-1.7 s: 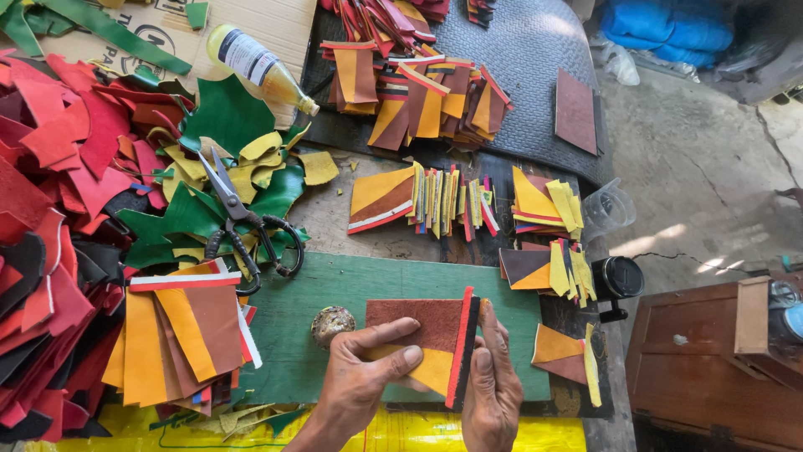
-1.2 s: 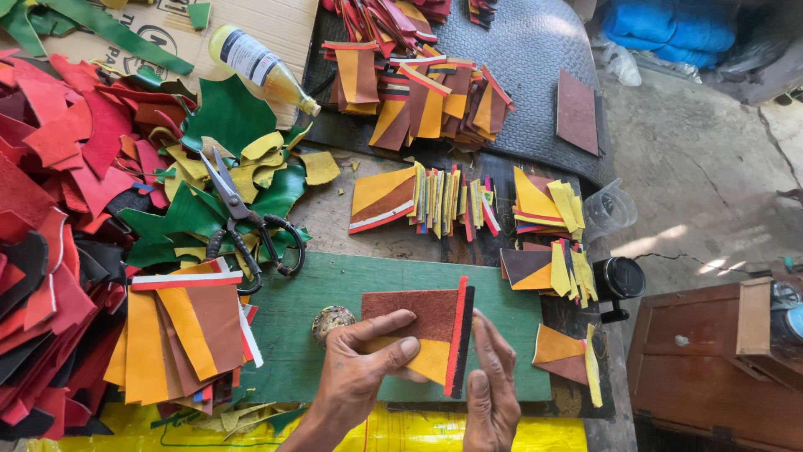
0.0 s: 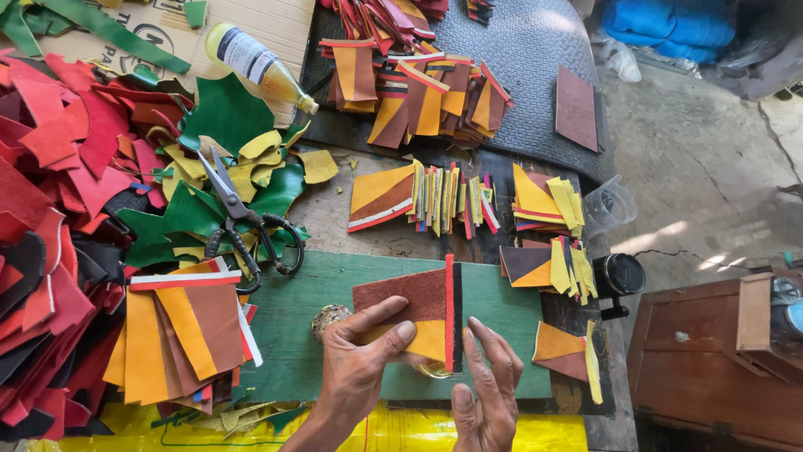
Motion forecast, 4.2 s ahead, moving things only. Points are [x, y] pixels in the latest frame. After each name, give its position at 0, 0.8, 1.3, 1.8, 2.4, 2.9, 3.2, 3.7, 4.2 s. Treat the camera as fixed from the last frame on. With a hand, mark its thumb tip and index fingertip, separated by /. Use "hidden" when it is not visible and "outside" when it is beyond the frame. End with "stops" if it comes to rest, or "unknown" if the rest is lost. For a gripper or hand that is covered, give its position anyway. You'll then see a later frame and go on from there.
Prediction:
brown and yellow leather panel with red and black trim: [414, 314] [409, 304] [433, 336] [493, 265] [574, 355] [584, 362] [579, 360] [560, 360] [560, 360]
left hand: [407, 328]/[406, 300] [400, 322]/[399, 296] [420, 353]/[426, 327] [475, 261]/[489, 227] [565, 342]/[567, 335] [570, 343]/[571, 338] [565, 341]/[564, 335] [532, 282]/[530, 282] [542, 287]/[543, 272]
right hand: [461, 387]/[467, 336] [481, 406]/[466, 350] [501, 366]/[497, 303] outside [685, 390]/[736, 370] [668, 384]/[703, 363] [630, 375]/[664, 345] [600, 372]/[651, 343] [586, 328]/[613, 307]

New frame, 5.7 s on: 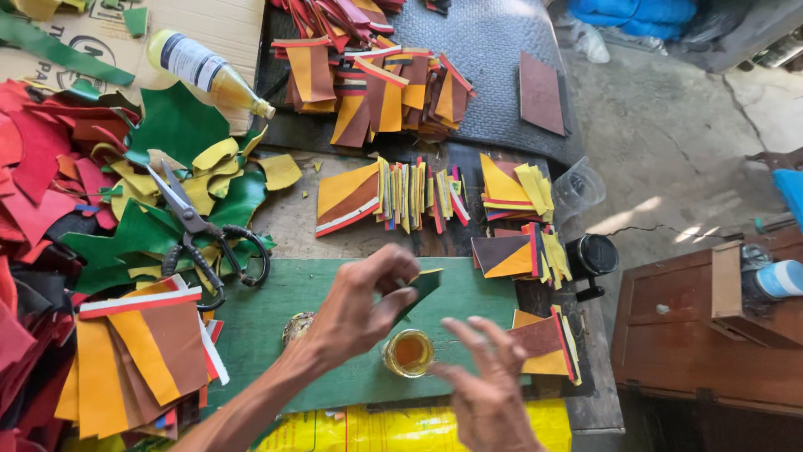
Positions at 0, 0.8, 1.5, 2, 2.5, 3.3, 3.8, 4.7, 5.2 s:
tapered yellow leather strip with green back: [420, 289] [379, 350] [393, 336] [409, 349] [418, 344] [445, 352] [446, 357] [436, 351] [470, 318]
left hand: [413, 297]/[413, 275] [363, 367]/[371, 325] [384, 360]/[390, 340] [401, 367]/[398, 342] [416, 361]/[420, 330] [441, 367]/[446, 325] [441, 376]/[449, 330] [431, 368]/[438, 322] [462, 324]/[469, 302]
right hand: [463, 385]/[434, 367] [433, 371]/[411, 363] [430, 372]/[447, 325] [440, 372]/[470, 326] [445, 372]/[473, 331] [464, 365]/[482, 321] [470, 369]/[473, 323] [473, 383]/[462, 327] [772, 404]/[788, 364]

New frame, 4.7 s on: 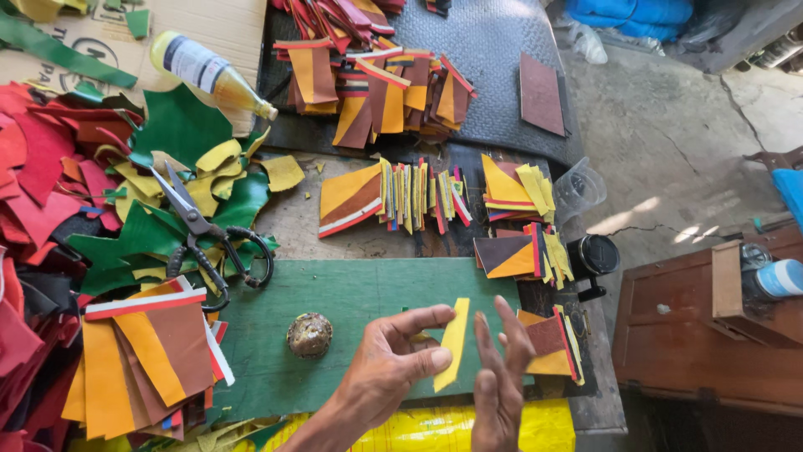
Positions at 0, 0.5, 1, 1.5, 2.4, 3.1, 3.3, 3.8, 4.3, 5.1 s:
tapered yellow leather strip with green back: [452, 343] [504, 309] [590, 337] [595, 336] hidden hidden [559, 353] stops
dark brown and yellow leather panel with red trim: [508, 255] [508, 255] [508, 255] [508, 255] [526, 251] [455, 247] [411, 269] [363, 295] [368, 310] [403, 310]
left hand: [447, 359]/[452, 316] [477, 318]/[482, 297] [558, 332]/[559, 324] [562, 321]/[563, 321] [524, 274]/[530, 228] [456, 247]/[447, 204] [408, 256]/[382, 208] [342, 317]/[338, 309] [353, 328]/[352, 287] [424, 348]/[419, 308]
right hand: [489, 374]/[478, 319] [787, 399]/[802, 360] [608, 377]/[651, 352] [579, 367]/[623, 342] [577, 288]/[604, 243] [567, 292]/[584, 256] [488, 360]/[464, 333] [447, 378]/[412, 359] [445, 386]/[412, 378] [454, 358]/[469, 290]

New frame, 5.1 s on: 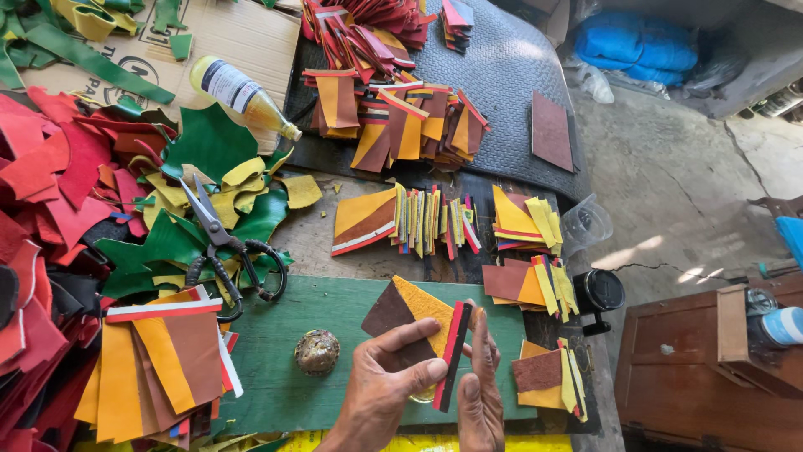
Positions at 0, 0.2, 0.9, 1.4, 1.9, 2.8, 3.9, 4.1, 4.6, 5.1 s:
dark brown and yellow leather panel with red trim: [419, 329] [420, 330] [413, 320] [409, 319] [405, 318] [427, 331] [397, 305] [396, 301] [408, 293] [451, 286]
left hand: [442, 367]/[436, 328] [445, 370]/[440, 330] [440, 353]/[433, 314] [437, 346]/[429, 309] [431, 343]/[424, 307] [449, 366]/[446, 331] [436, 334]/[422, 298] [438, 329]/[421, 296] [453, 320]/[433, 286] [497, 318]/[482, 284]
right hand: [473, 378]/[485, 312] [473, 376]/[483, 314] [461, 389]/[462, 336] [462, 392]/[455, 340] [473, 408]/[458, 360] [493, 364]/[493, 307] [457, 410]/[455, 354] [479, 413]/[453, 374] [504, 399]/[485, 388] [506, 355]/[559, 325]

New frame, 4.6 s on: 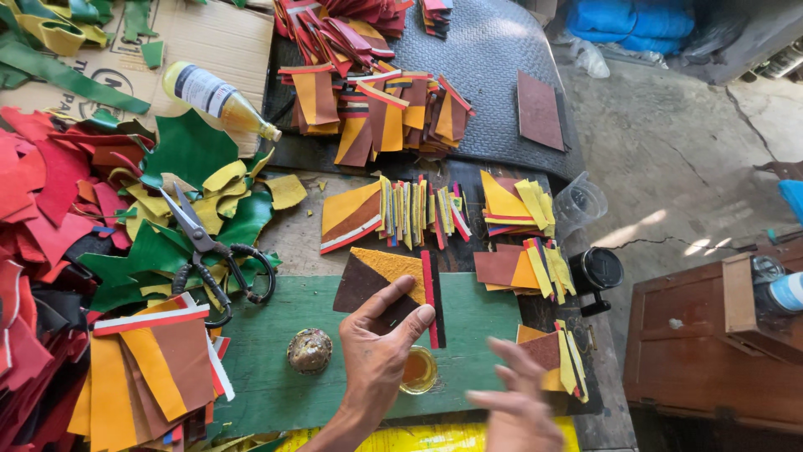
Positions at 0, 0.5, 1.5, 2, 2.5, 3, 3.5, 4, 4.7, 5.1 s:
dark brown and yellow leather panel with red trim: [389, 288] [430, 277] [535, 351] [535, 348] [531, 360] stops
narrow yellow leather strip: [538, 271] [538, 271] [538, 271] [538, 271] [538, 271] [537, 263] [522, 286] [392, 343] [381, 357] [401, 377]
left hand: [431, 311]/[411, 278] [475, 306]/[459, 272] [514, 337]/[533, 331] [520, 332]/[527, 332] [512, 276]/[528, 259] [506, 283]/[517, 262] [521, 276]/[511, 258] [383, 352]/[388, 319] [372, 369]/[379, 332] [391, 394]/[402, 343]
right hand: [487, 387]/[469, 377] [487, 343]/[541, 309] [580, 385]/[628, 373] [559, 360]/[597, 325] [553, 285]/[595, 249] [545, 277]/[593, 248] [531, 307]/[568, 281] [437, 400]/[408, 384] [415, 398]/[407, 386] [421, 380]/[433, 331]

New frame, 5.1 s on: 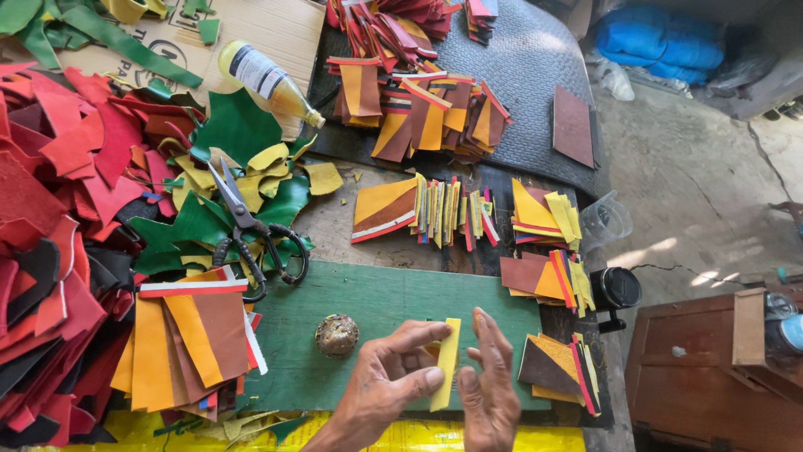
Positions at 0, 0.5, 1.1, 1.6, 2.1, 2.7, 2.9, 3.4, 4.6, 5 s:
narrow yellow leather strip: [445, 364] [450, 364] [444, 346] [440, 337] [491, 369] [594, 368] [595, 367] [590, 358] [590, 358] hidden
reddish-brown and yellow leather panel with orange trim: [537, 277] [537, 277] [537, 277] [537, 277] [537, 277] [537, 277] [537, 277] [537, 277] [575, 290] [540, 326]
left hand: [440, 378]/[449, 332] [444, 378]/[454, 332] [441, 358]/[444, 314] [437, 347]/[437, 303] [480, 380]/[492, 339] [588, 352]/[575, 342] [587, 354]/[576, 345] [583, 313]/[576, 307] [570, 310]/[555, 291] [546, 340]/[540, 283]
right hand: [468, 369]/[480, 323] [469, 374]/[471, 325] [458, 403]/[455, 358] [467, 417]/[450, 373] [636, 385]/[633, 331] [638, 411]/[679, 385] [620, 403]/[658, 378] [597, 383]/[644, 358] [615, 354]/[683, 328] [590, 349]/[614, 306]

